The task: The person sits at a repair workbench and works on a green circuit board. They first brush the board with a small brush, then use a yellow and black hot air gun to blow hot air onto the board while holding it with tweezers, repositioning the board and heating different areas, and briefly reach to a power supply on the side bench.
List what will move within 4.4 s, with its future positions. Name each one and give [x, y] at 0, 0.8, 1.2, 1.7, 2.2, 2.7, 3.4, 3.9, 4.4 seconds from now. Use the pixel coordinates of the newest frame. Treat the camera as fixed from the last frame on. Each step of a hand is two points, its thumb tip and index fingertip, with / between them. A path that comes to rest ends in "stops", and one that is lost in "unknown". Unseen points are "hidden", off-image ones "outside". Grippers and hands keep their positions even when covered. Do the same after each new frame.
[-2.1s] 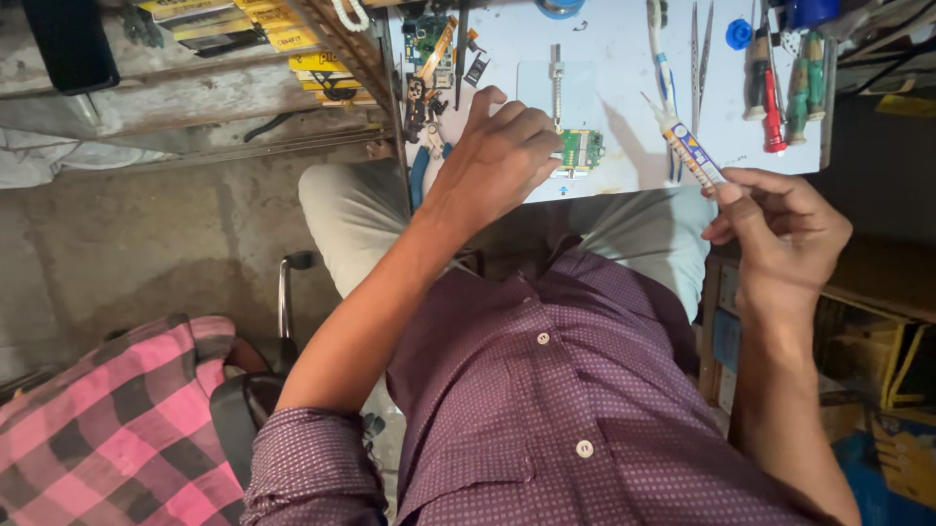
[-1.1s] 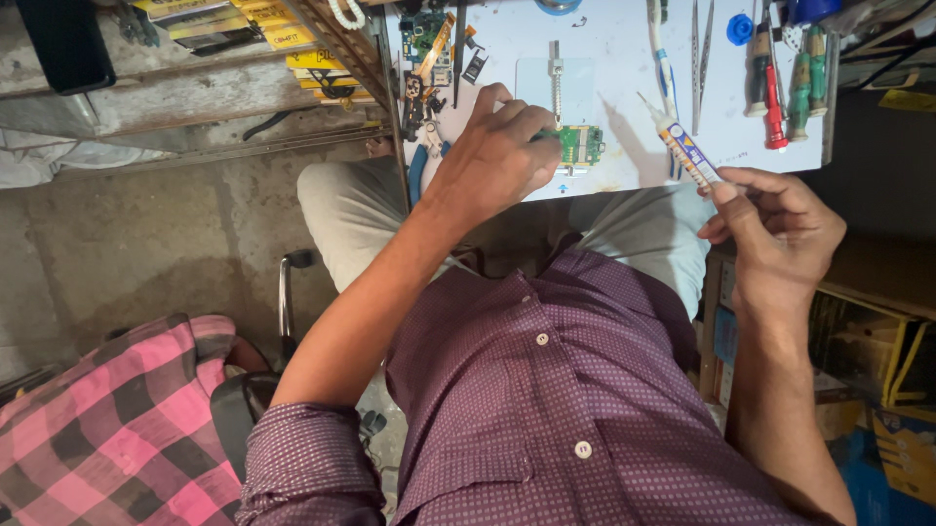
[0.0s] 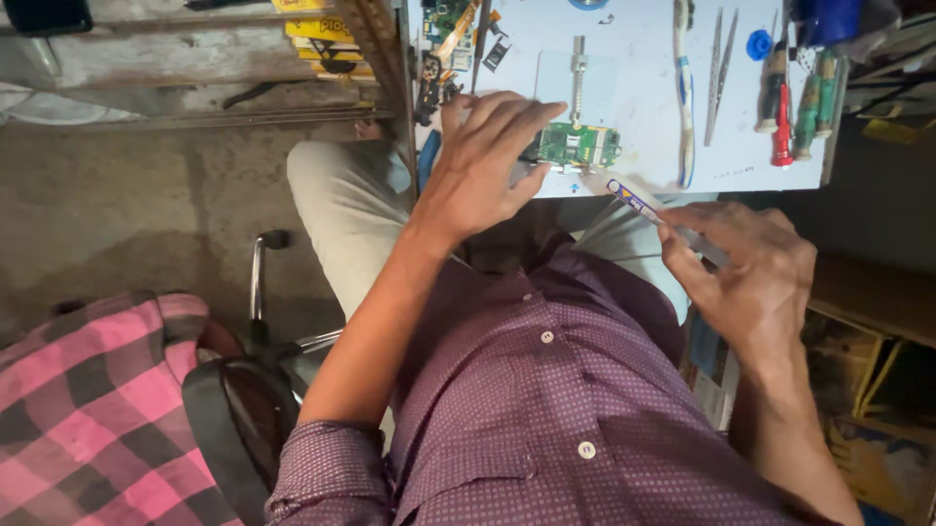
flux syringe with printed label: [638, 205] [682, 204] [676, 202] [677, 198] [678, 193] stops
left hand: [544, 171]/[558, 103] [594, 182]/[614, 111] [584, 185]/[609, 110] [583, 177]/[611, 105] stops
right hand: [668, 233]/[671, 219] [718, 233]/[719, 221] [715, 233]/[715, 220] [715, 226]/[715, 213] [715, 223]/[717, 210] [716, 218]/[720, 208] [715, 216]/[716, 206] [712, 215]/[714, 205] [716, 213]/[717, 197]

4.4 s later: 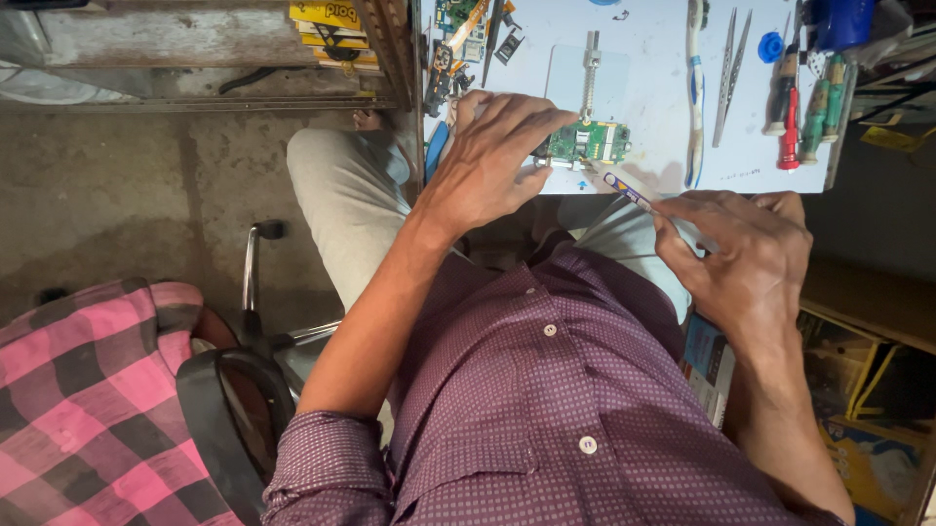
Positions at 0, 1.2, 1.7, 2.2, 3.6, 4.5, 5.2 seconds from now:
flux syringe with printed label: [630, 193] [634, 191] [636, 190] [644, 189] [790, 146] [809, 59] [739, 101]
left hand: [545, 174]/[566, 112] [553, 170]/[575, 114] [553, 170]/[575, 114] [551, 169]/[574, 112] [736, 181]/[752, 143] [576, 176]/[579, 143] [593, 193]/[618, 152]
right hand: [663, 217]/[664, 203] [666, 215]/[671, 208] [670, 211]/[673, 207] [675, 209]/[678, 205] [860, 200]/[862, 187] [849, 118]/[857, 101] [917, 207]/outside

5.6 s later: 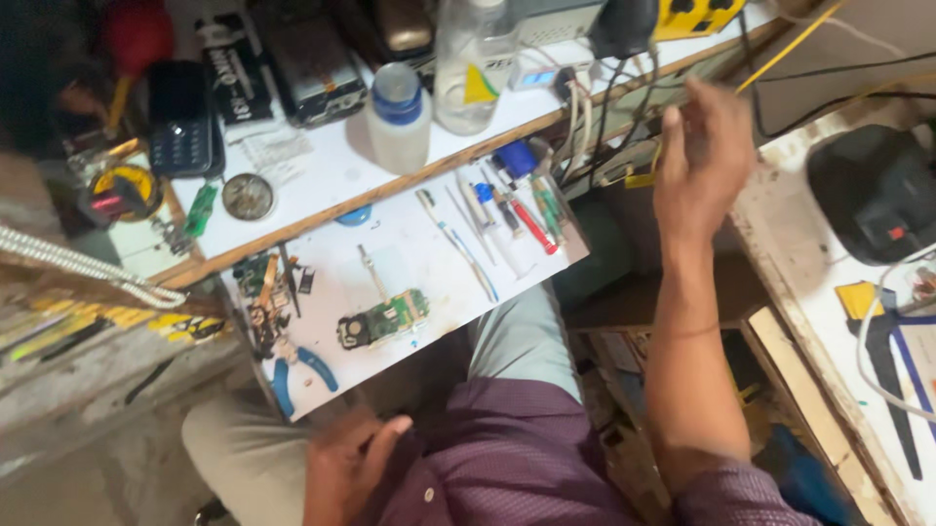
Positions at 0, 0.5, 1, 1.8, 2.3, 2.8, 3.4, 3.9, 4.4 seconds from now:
yellow and black hot air gun: hidden hidden hidden hidden hidden hidden [580, 295] [581, 301] [594, 313]
left hand: [397, 423]/[381, 432] [405, 431]/[400, 422] [397, 422]/[391, 414] [367, 431]/[367, 420] [362, 447]/[361, 422] [396, 418]/[401, 403] [596, 331]/[574, 318] [583, 345]/[588, 322] [556, 353]/[564, 319]
right hand: [670, 116]/[691, 87] [696, 27]/outside [683, 27]/outside [675, 72]/[683, 62] unknown

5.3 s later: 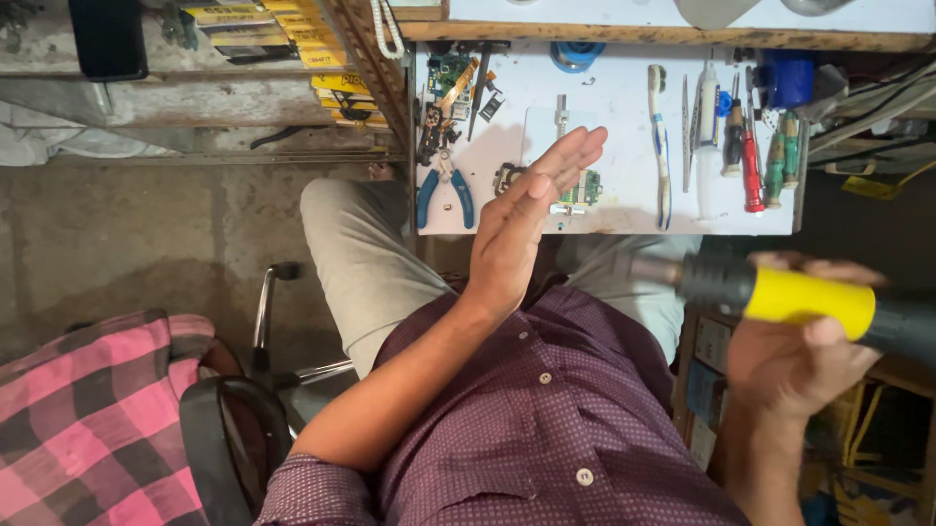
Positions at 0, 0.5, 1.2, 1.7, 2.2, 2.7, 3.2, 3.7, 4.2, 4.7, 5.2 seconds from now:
yellow and black hot air gun: [809, 304] [805, 318] [793, 303] [770, 331] [726, 334] [737, 404] [731, 449] [751, 426] [812, 364] [917, 358] outside
left hand: [541, 181]/[578, 139] [538, 186]/[573, 140] [483, 175]/[533, 125] [432, 166]/[471, 117] [433, 174]/[457, 174] [489, 276]/[513, 216] [534, 378]/[562, 297] [552, 337]/[578, 262] [638, 294]/[650, 228] [736, 206]/[729, 193] [723, 162]/[717, 157]
right hand: [807, 318]/[821, 288] [815, 341]/[822, 303] [818, 325]/[835, 285] [782, 349]/[795, 310] [739, 371]/[753, 312] [728, 425]/[748, 382] [739, 469]/[746, 422] [744, 440]/[769, 395] [808, 394]/[823, 342] [903, 378]/[935, 340] outside

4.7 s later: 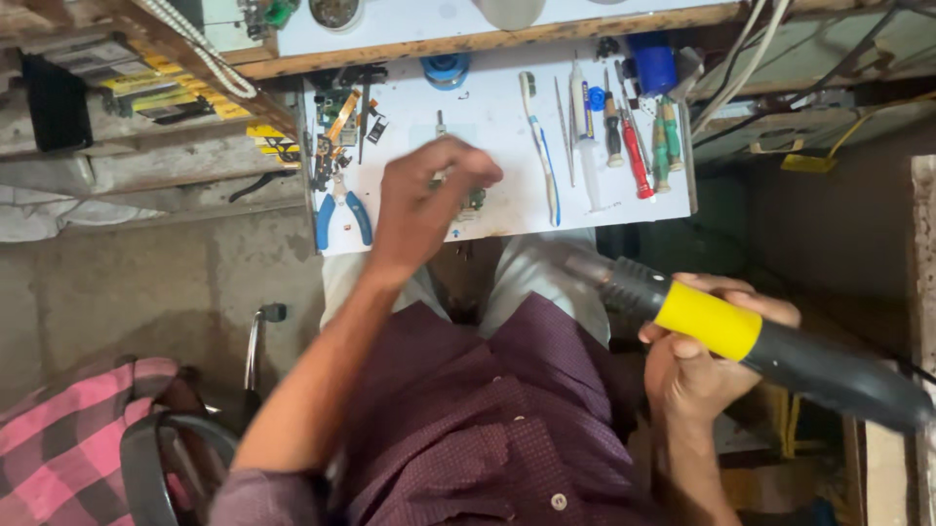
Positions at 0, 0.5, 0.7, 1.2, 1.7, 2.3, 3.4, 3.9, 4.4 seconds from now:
yellow and black hot air gun: [711, 321] [754, 315] [756, 316] [678, 307] [445, 178] [464, 158] [407, 141] [393, 143] [374, 146]
metal tweezers: [566, 131] [566, 131] [562, 147] [509, 122] [374, 297] [375, 286] [368, 182] stops
left hand: [481, 172]/[496, 163] [543, 140]/[537, 136] [532, 114]/[529, 119] [385, 131]/[388, 113] [278, 283]/[286, 263] [272, 282]/[270, 267] [274, 181]/[261, 170] stops
right hand: [683, 345]/[740, 299] [727, 320]/[801, 303] [736, 314]/[801, 304] [654, 303]/[718, 285] [410, 197]/[484, 159] [442, 177]/[480, 136] [396, 155]/[421, 112] [383, 159]/[402, 119] [360, 154]/[380, 122]

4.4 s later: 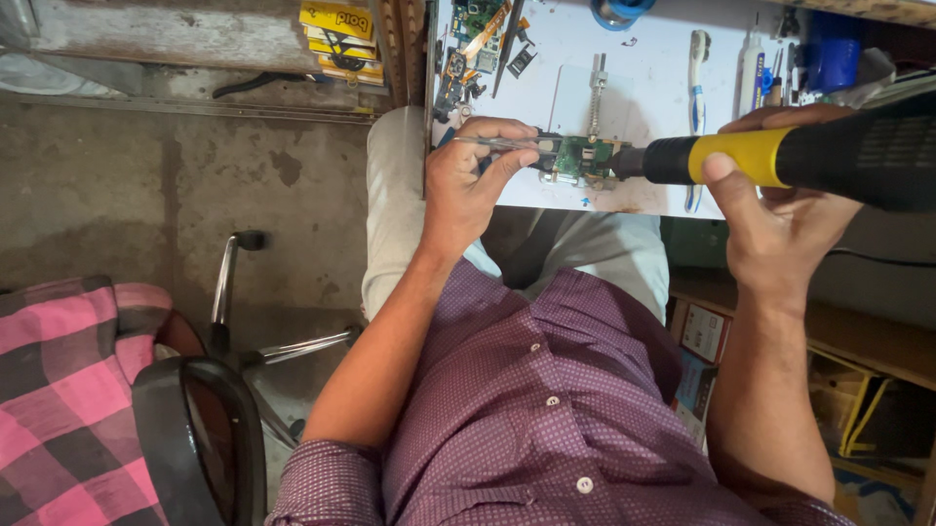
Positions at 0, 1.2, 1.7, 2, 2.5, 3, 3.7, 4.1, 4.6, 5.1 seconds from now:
yellow and black hot air gun: [746, 158] [736, 159] [734, 160] [743, 158] [734, 158] [702, 157] [696, 152] [692, 156] [716, 156] [742, 157]
right hand: [712, 160]/[772, 134] [703, 168]/[764, 139] [703, 167]/[765, 136] [710, 169]/[768, 135] [696, 161]/[762, 132] [670, 163]/[728, 131] [666, 158]/[727, 124] [664, 160]/[723, 130] [685, 164]/[747, 128] [713, 169]/[776, 133]

